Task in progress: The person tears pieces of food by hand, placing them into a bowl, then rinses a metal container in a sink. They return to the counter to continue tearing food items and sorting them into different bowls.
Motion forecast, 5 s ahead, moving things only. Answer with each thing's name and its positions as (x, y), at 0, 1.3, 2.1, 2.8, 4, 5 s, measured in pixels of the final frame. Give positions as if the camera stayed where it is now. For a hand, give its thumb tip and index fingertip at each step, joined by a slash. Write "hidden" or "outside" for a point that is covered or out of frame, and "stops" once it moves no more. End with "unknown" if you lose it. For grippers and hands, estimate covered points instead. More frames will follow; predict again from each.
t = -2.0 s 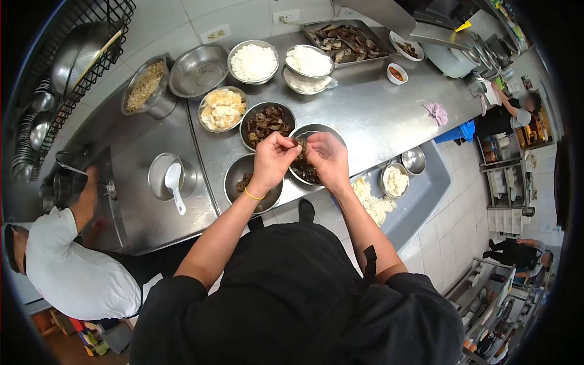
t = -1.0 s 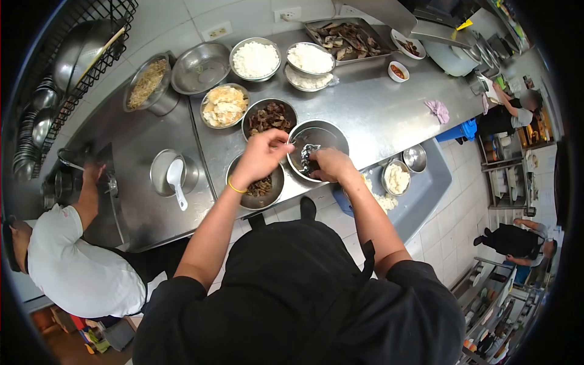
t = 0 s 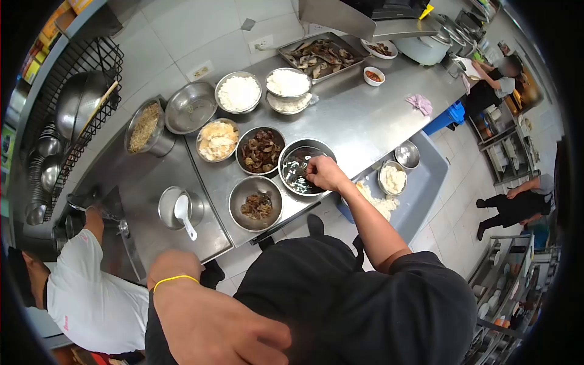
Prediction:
dark soaked mushroom piece: hidden (307, 169) (310, 164) (264, 182) hidden hidden
left hand: outside outside (269, 243)/(271, 240) (257, 177)/(256, 172) (264, 160)/(260, 144) (294, 161)/(294, 157)
right hand: (309, 174)/(310, 172) (309, 170)/(305, 162) (312, 162)/(309, 154) (271, 180)/(265, 172) (306, 169)/(303, 165) (302, 165)/(295, 155)

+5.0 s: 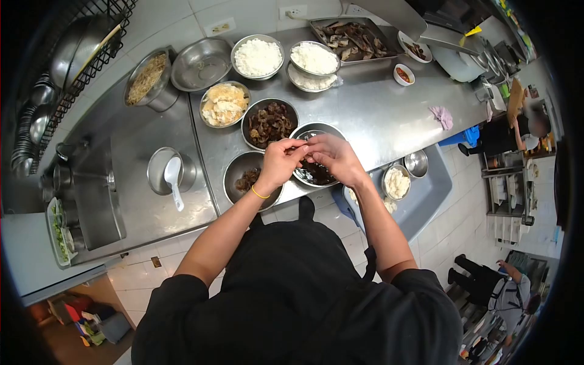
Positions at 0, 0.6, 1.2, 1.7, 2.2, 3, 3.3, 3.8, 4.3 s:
dark soaked mushroom piece: hidden hidden hidden hidden hidden (294, 145) (266, 154) (259, 154) (258, 163)
left hand: (306, 146)/(307, 141) (261, 174)/(255, 158) (302, 159)/(301, 147) (286, 141)/(288, 141) (283, 161)/(282, 151) (290, 142)/(291, 136) (259, 150)/(257, 143) (255, 156)/(255, 148) (253, 160)/(251, 152)
right hand: (314, 153)/(309, 140) (305, 161)/(299, 151) (314, 153)/(313, 152) (319, 153)/(322, 150) (314, 154)/(310, 151) (319, 142)/(320, 136) (274, 164)/(275, 151) (265, 151)/(264, 146) (261, 159)/(260, 155)

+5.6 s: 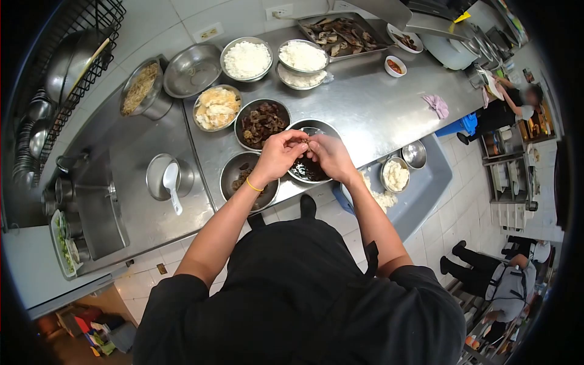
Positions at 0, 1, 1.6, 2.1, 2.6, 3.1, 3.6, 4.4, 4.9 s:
dark soaked mushroom piece: (307, 143) (294, 151) (282, 151) (249, 158) hidden hidden hidden hidden hidden
dark soaked mushroom piece: hidden hidden hidden hidden hidden (305, 137) (304, 137) (297, 146) hidden
left hand: (307, 144)/(308, 136) (294, 158)/(292, 145) (277, 151)/(277, 144) (244, 155)/(244, 150) (271, 135)/(269, 129) (303, 141)/(306, 133) (299, 136)/(301, 127) (293, 144)/(294, 141) (261, 129)/(260, 120)
right hand: (310, 142)/(304, 144) (300, 148)/(299, 144) (305, 142)/(301, 141) (269, 173)/(263, 170) (309, 136)/(306, 132) (310, 142)/(309, 135) (310, 136)/(306, 135) (298, 147)/(300, 144) (264, 177)/(263, 172)

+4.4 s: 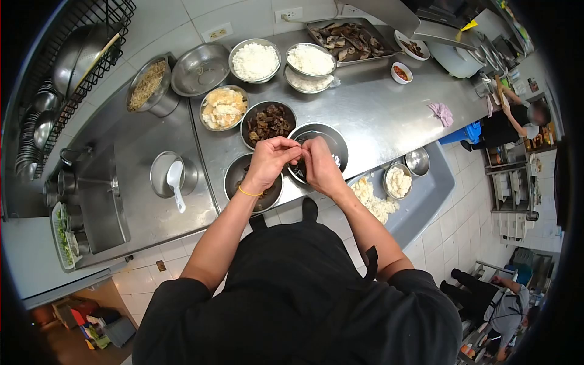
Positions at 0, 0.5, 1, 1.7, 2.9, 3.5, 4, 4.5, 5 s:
dark soaked mushroom piece: hidden hidden hidden (316, 145) (303, 142) (302, 144) (285, 160) (250, 138) hidden
left hand: (298, 147)/(299, 144) (268, 131)/(266, 121) (302, 145)/(303, 138) (310, 147)/(309, 140) (297, 142)/(301, 137) (296, 139)/(299, 135) (282, 161)/(284, 157) (247, 141)/(246, 133) (293, 134)/(295, 124)
right hand: (303, 151)/(306, 147) (269, 179)/(267, 173) (312, 159)/(304, 144) (316, 157)/(309, 137) (308, 146)/(308, 141) (309, 142)/(308, 139) (286, 162)/(287, 161) (271, 165)/(270, 159) (324, 152)/(318, 141)

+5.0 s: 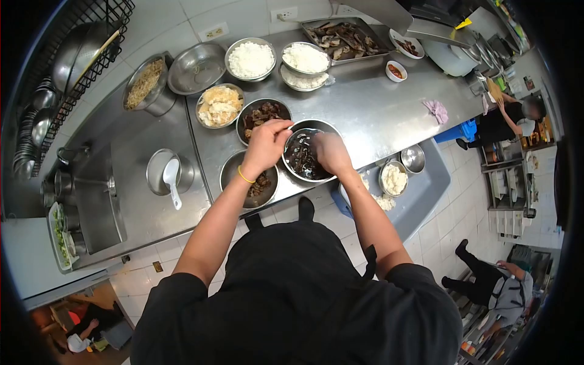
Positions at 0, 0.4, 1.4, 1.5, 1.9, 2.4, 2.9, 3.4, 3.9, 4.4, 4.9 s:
dark soaked mushroom piece: hidden hidden hidden hidden hidden hidden hidden (302, 136) (299, 137) (299, 137) (262, 113)
left hand: (288, 129)/(291, 120) (300, 142)/(300, 131) (304, 138)/(306, 134) (306, 134)/(307, 129) (303, 145)/(304, 143) (266, 121)/(259, 108) (294, 144)/(295, 133) (298, 137)/(297, 133) (294, 134)/(292, 130) (292, 132)/(290, 130) (262, 114)/(259, 109)
right hand: (319, 148)/(313, 138) (319, 138)/(315, 134) (309, 140)/(306, 132) (312, 136)/(312, 129) (319, 140)/(315, 136) (286, 158)/(279, 147) (312, 148)/(309, 143) (319, 148)/(314, 124) (302, 147)/(307, 137) (304, 138)/(304, 136) (262, 177)/(260, 172)

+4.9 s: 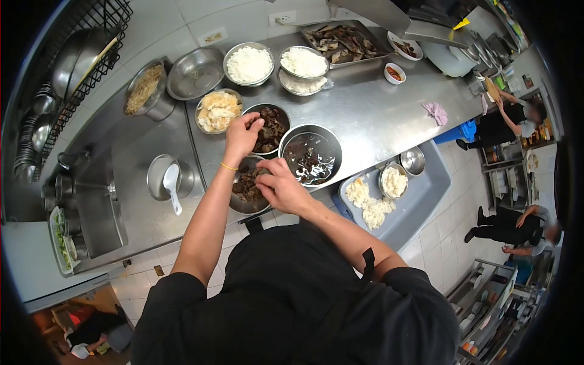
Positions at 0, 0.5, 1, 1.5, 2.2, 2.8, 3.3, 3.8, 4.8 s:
left hand: (260, 120)/(257, 114) (296, 149)/(298, 143) (301, 140)/(303, 137) (297, 140)/(300, 135) (261, 137)/(261, 116) (302, 149)/(303, 141) (296, 138)/(297, 132) (291, 141)/(293, 134) (294, 143)/(297, 139)
right hand: (261, 182)/(259, 177) (308, 156)/(304, 149) (307, 148)/(307, 141) (302, 143)/(302, 139) (262, 180)/(264, 176) (311, 145)/(306, 137) (306, 142)/(301, 135) (299, 149)/(298, 139) (300, 147)/(301, 146)

